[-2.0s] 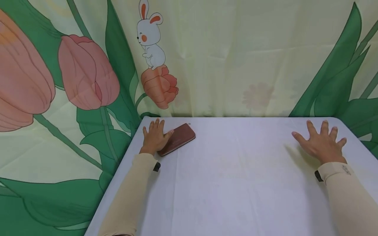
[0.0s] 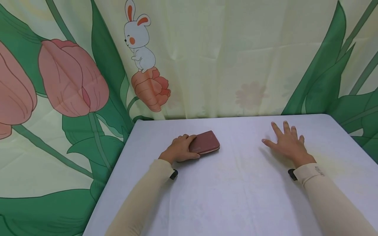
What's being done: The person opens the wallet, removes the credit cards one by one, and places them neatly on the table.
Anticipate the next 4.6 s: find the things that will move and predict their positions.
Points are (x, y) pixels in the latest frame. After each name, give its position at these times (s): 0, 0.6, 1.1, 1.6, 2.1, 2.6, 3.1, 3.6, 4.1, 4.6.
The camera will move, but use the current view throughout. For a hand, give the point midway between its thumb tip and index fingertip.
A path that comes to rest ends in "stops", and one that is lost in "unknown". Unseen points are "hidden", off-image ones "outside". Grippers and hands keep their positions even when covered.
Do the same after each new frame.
maroon zip wallet: (200, 144) (216, 150) (226, 158) (229, 165) (232, 166) (233, 164) stops
left hand: (200, 146) (216, 151) (228, 159) (230, 169) (226, 168) (225, 166) stops
right hand: (270, 131) (242, 144) (230, 158) (232, 164) (237, 164) (250, 171) (253, 167) (254, 168) (258, 166) (259, 162)

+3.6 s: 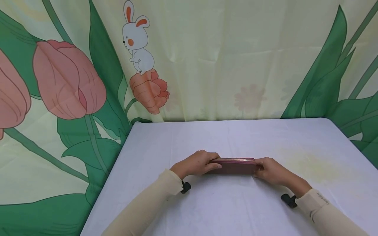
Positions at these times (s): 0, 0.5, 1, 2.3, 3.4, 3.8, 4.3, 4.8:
right hand: (253, 173) (257, 171) (258, 167) (247, 161) (231, 160) (227, 160) (220, 160) (221, 159)

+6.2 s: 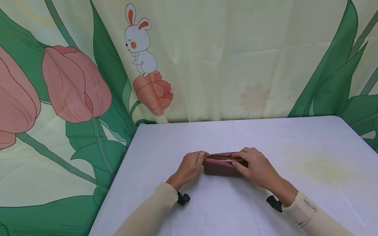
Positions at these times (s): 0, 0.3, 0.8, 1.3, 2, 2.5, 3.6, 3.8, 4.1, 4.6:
left hand: (208, 155) (206, 161) (205, 167) (207, 166) (206, 154) (223, 157) (224, 163) stops
right hand: (235, 161) (235, 162) (236, 163) (237, 164) (237, 166) (237, 168) (239, 162) (239, 162) (239, 164) (242, 166)

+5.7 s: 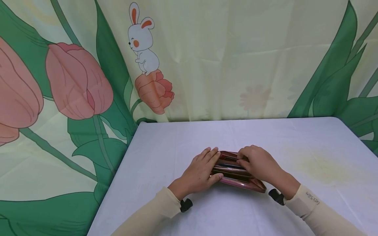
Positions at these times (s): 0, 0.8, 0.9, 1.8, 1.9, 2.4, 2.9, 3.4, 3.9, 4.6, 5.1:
red card with dark stripe: hidden (238, 151) (241, 151) (283, 128) (285, 132) (286, 140) stops
right hand: (241, 162) (248, 149) (251, 148) (297, 128) (299, 131) (298, 141) (299, 143) (301, 140) (291, 134) (261, 133) (243, 148)

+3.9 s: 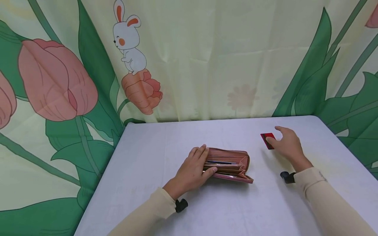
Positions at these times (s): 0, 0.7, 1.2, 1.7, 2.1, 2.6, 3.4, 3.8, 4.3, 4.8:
red card with dark stripe: hidden hidden hidden hidden hidden hidden (219, 156) (220, 154) (240, 137) (273, 120)
right hand: (275, 133) (248, 133) (230, 147) (227, 157) (228, 158) (229, 161) (226, 159) (227, 153) (249, 136) (284, 118)

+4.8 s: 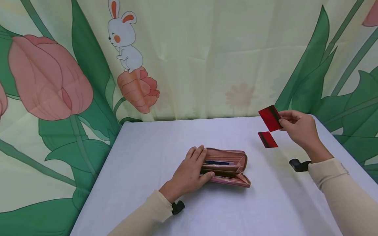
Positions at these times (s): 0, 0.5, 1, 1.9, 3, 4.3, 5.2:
red card with dark stripe: (271, 118) (285, 125) (287, 133) (284, 136) stops
right hand: (282, 116) (295, 124) (297, 133) (296, 138) (280, 115) (231, 145) (227, 164)

